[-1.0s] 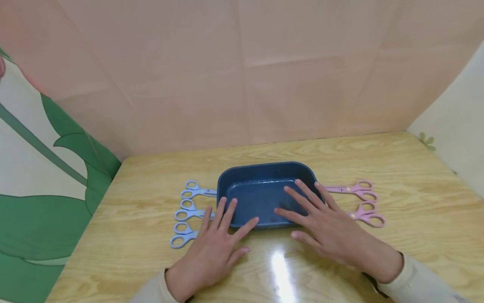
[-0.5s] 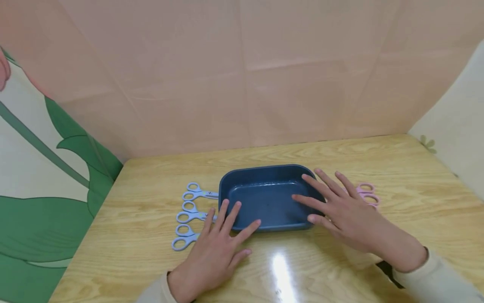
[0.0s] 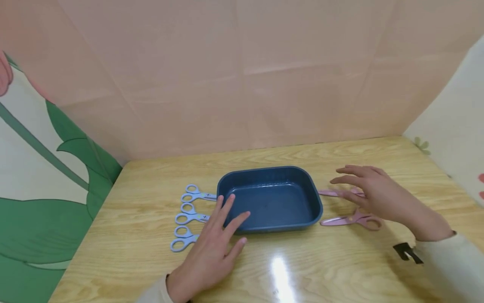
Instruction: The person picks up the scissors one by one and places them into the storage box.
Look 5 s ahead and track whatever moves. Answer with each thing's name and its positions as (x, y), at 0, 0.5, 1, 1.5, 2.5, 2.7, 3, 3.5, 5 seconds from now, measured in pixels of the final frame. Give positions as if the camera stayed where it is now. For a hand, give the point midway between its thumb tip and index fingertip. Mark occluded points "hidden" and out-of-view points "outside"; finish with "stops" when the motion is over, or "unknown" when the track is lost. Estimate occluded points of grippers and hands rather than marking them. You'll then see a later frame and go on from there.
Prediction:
pink scissors: (345, 194) (345, 194) (345, 194) (346, 194) (346, 194) (345, 193) (344, 190) (342, 183) (339, 182)
left hand: (256, 226) (230, 207) stops
right hand: (345, 190) (361, 187) (364, 190) (367, 194) (368, 194) (368, 192) (369, 190) (367, 185) (364, 186)

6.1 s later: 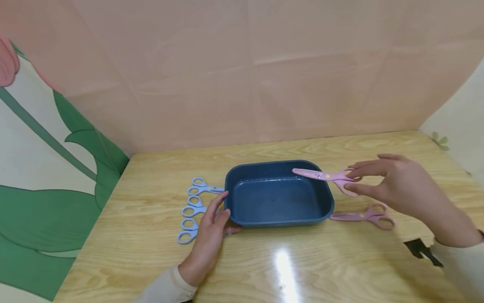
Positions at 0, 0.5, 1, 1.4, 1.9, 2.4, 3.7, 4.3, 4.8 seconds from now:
pink scissors: (328, 177) (309, 186) (298, 191) (297, 193) (295, 194) (289, 198) stops
right hand: (357, 185) (336, 193) (324, 195) (322, 198) (321, 198) (314, 201) (313, 205) (315, 200) (316, 201)

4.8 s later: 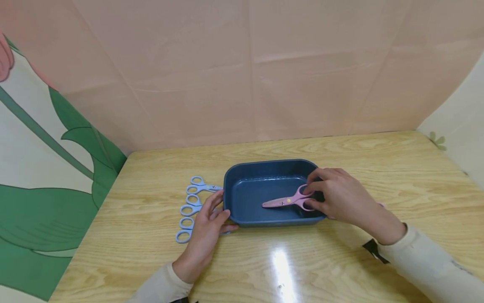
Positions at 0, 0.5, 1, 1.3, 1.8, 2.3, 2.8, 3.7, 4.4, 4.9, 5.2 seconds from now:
pink scissors: (346, 216) (346, 216) (346, 216) (346, 216) (346, 216) (346, 216) (360, 215) (359, 214) (356, 213) (354, 210) (353, 208)
right hand: (314, 200) (317, 199) (321, 196) (335, 197) (363, 193) (373, 199) (384, 212) (383, 216) (383, 216) (379, 215) (379, 214)

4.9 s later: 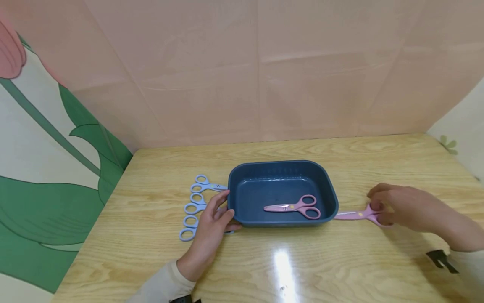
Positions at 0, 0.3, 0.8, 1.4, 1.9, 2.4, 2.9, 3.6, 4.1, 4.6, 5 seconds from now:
pink scissors: (361, 215) (360, 212) (361, 207) (359, 203) (358, 202) (361, 201) (361, 200) (365, 178) (361, 171) (351, 174) hidden
right hand: (386, 218) (386, 217) (384, 208) (382, 201) (381, 199) (377, 201) (383, 199) (399, 184) (398, 179) (387, 181) (377, 179)

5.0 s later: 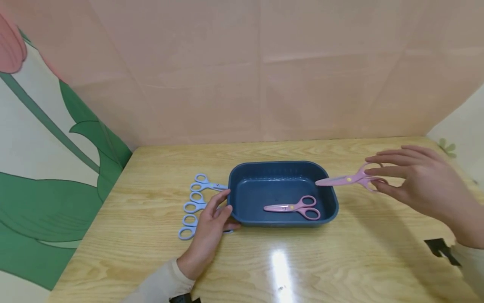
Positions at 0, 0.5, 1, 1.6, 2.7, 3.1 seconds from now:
pink scissors: (350, 179) (322, 172) (317, 181) (318, 182) (313, 183) (310, 183)
right hand: (378, 180) (348, 173) (343, 182) (340, 182) (335, 184) (334, 184)

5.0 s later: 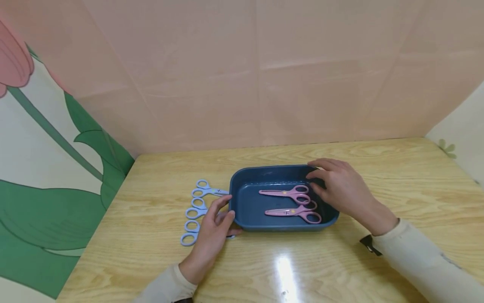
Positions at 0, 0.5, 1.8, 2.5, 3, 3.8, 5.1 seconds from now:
left hand: (242, 204) (243, 204) (242, 204) (229, 197) (214, 187) (206, 204) (203, 211)
right hand: (319, 183) (320, 184) (339, 187) stops

